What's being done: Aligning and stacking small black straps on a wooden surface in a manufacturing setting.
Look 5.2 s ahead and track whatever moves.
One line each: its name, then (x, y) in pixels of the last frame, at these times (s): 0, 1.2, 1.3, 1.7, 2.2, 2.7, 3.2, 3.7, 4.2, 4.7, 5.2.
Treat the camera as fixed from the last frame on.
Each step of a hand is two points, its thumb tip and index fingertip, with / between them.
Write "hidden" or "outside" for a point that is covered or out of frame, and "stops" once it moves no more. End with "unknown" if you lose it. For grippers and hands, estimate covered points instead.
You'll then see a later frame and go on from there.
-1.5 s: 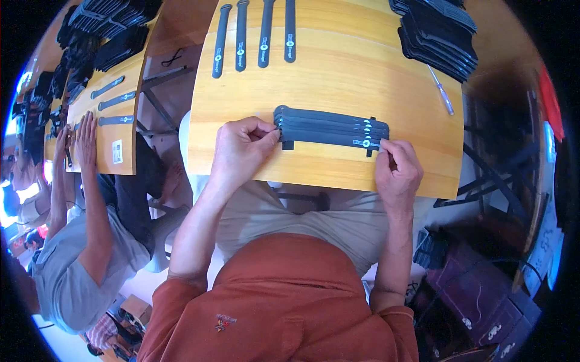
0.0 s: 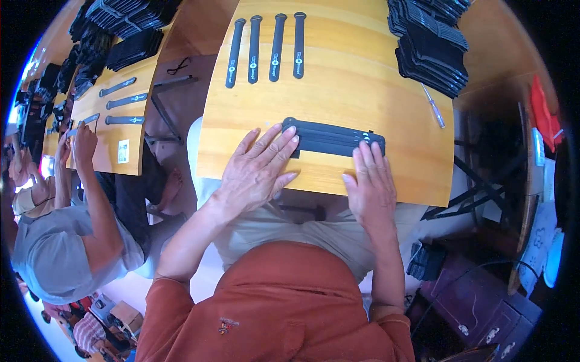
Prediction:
black strap with green logo: (299, 44) (347, 73) (318, 111) (294, 185) (323, 171) (332, 157) (332, 154) stops
left hand: (293, 173)/(294, 138) (291, 174)/(285, 136) (285, 173)/(281, 139) (255, 161)/(265, 159) (278, 164)/(279, 161) (282, 148)/(283, 147) stops
right hand: (343, 177)/(353, 152) (370, 103)/(370, 99) (363, 156)/(363, 154) (349, 209)/(351, 205) (376, 177)/(377, 171) (381, 170)/(382, 163) (382, 165)/(383, 158) stops

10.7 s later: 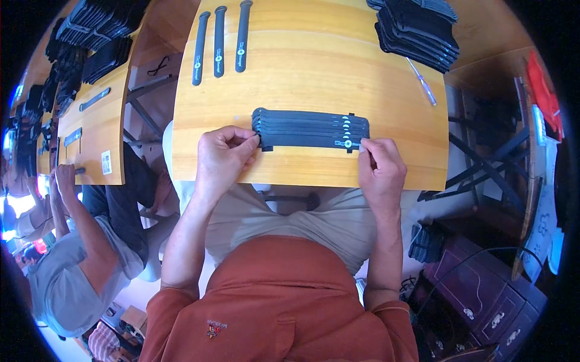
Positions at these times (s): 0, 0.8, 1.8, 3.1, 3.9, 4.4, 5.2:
black strap with green logo: (243, 35) (243, 35) (243, 35) (222, 166) (290, 152) (306, 143) (308, 142)
left hand: (255, 138)/(255, 141) (261, 146)/(252, 131) (278, 183)/(267, 140) (235, 152)/(255, 141) (242, 147)/(247, 146) (253, 142)/(255, 137) (256, 141)/(256, 139)
right hand: (365, 148)/(364, 143) (301, 165)/(311, 138) (347, 162)/(355, 139) (295, 216)/(293, 214) (354, 159)/(355, 155) (364, 149)/(365, 144) (367, 148)/(367, 142)

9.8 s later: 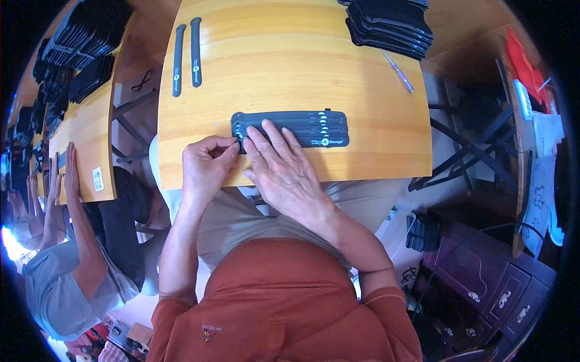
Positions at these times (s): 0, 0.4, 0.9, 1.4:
left hand: (235, 145)/(236, 145) (234, 147)/(233, 146) (245, 161)/(240, 139) (240, 179)/(232, 144)
right hand: (252, 174)/(252, 142) (310, 172)/(321, 141) (315, 165)/(324, 137) (315, 162)/(324, 136)

